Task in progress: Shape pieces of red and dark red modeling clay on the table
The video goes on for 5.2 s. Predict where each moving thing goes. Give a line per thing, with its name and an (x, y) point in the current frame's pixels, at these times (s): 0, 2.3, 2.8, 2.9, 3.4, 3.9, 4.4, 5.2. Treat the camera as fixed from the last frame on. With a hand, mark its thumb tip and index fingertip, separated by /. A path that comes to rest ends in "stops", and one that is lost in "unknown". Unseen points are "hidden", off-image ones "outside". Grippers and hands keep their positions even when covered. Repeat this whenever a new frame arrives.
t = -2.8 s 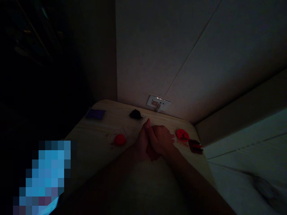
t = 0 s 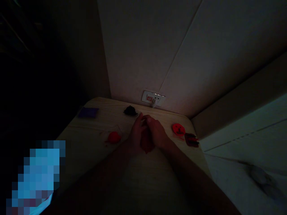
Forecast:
dark red modeling clay: (147, 141) hidden hidden hidden hidden hidden (143, 134) (144, 132)
right hand: (147, 117)/(141, 123) (140, 126)/(139, 120) (134, 127)/(137, 114) (134, 127)/(136, 113) (136, 123)/(138, 112) (137, 125)/(138, 113) (145, 121)/(144, 114) (151, 117)/(147, 125)

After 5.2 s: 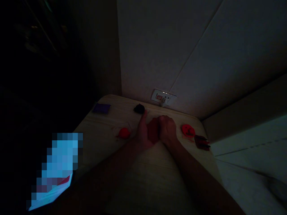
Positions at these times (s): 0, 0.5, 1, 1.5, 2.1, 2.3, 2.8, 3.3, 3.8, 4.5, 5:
dark red modeling clay: (153, 130) (153, 132) (153, 128) (153, 130) (152, 126) (151, 124) (150, 121) (150, 120) (150, 120) (150, 125) (151, 125)

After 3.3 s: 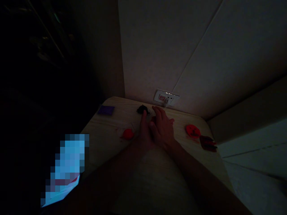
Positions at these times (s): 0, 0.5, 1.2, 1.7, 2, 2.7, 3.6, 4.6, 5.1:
dark red modeling clay: (153, 121) (154, 121) (153, 126) (154, 126) (160, 125) (165, 145) (157, 153) (155, 144) (158, 147)
left hand: (147, 111)/(164, 111) (147, 111)/(166, 110) (142, 109)/(165, 112) (140, 109)/(166, 111) (143, 108)/(166, 113) (155, 116)/(177, 122) unknown

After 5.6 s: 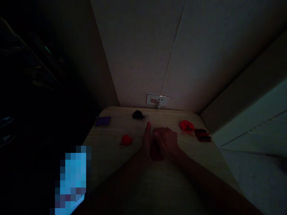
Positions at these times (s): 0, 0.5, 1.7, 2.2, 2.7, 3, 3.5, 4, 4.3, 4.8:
dark red modeling clay: (155, 150) (154, 139) hidden (152, 140) (160, 125) (161, 124) (160, 124) (169, 118) (204, 120) (191, 130)
left hand: (151, 123)/(171, 128) (147, 120)/(165, 122) (151, 122)/(169, 124) (146, 118)/(162, 126) (145, 116)/(160, 117) (157, 120)/(157, 118) (155, 119)/(155, 120) (151, 119)/(154, 120) (156, 123)/(156, 123) (169, 137)/(170, 139)
right hand: (153, 132)/(156, 141) (160, 134)/(153, 123) (146, 136)/(146, 129) (155, 131)/(152, 128) (164, 120)/(167, 119) (166, 118)/(167, 118) (163, 120)/(164, 121) (174, 115)/(174, 116) (208, 119)/(209, 121) (198, 129)/(197, 128)

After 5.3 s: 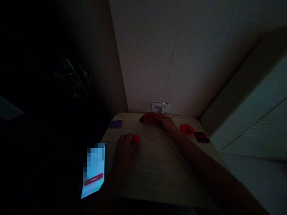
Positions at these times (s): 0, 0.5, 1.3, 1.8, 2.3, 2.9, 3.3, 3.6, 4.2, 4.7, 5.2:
bright red modeling clay lump: (136, 139) (137, 139) (138, 138) (139, 139) (139, 139) (154, 139) (167, 131) (169, 131) (167, 132) (169, 139) (170, 136)
left hand: (137, 142)/(135, 136) (138, 141)/(137, 135) (140, 141)/(137, 135) (141, 141)/(138, 135) (141, 141)/(139, 136) (158, 140)/(156, 137) (171, 134)/(168, 132) (170, 131)/(169, 131) (167, 128)/(166, 132) (171, 131)/(169, 136) (174, 133)/(172, 138)

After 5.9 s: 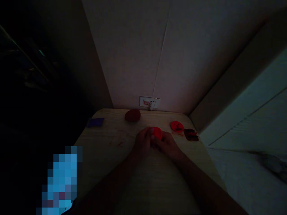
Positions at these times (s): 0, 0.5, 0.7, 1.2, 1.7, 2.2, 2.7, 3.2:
bright red modeling clay lump: (157, 133) (155, 140) (155, 139) (157, 136) (158, 136) (158, 135) (157, 133) (161, 133)
left hand: (154, 127)/(155, 135) (157, 129)/(154, 137) (156, 127)/(155, 135) (162, 134)/(160, 140) (162, 134)/(160, 142) (157, 130)/(158, 138) (162, 135)/(160, 138) (161, 135)/(159, 136)
right hand: (151, 137)/(154, 144) (156, 131)/(154, 145) (158, 129)/(154, 144) (162, 127)/(156, 142) (161, 128)/(159, 137) (161, 128)/(161, 135) (161, 129)/(159, 125) (162, 126)/(163, 126)

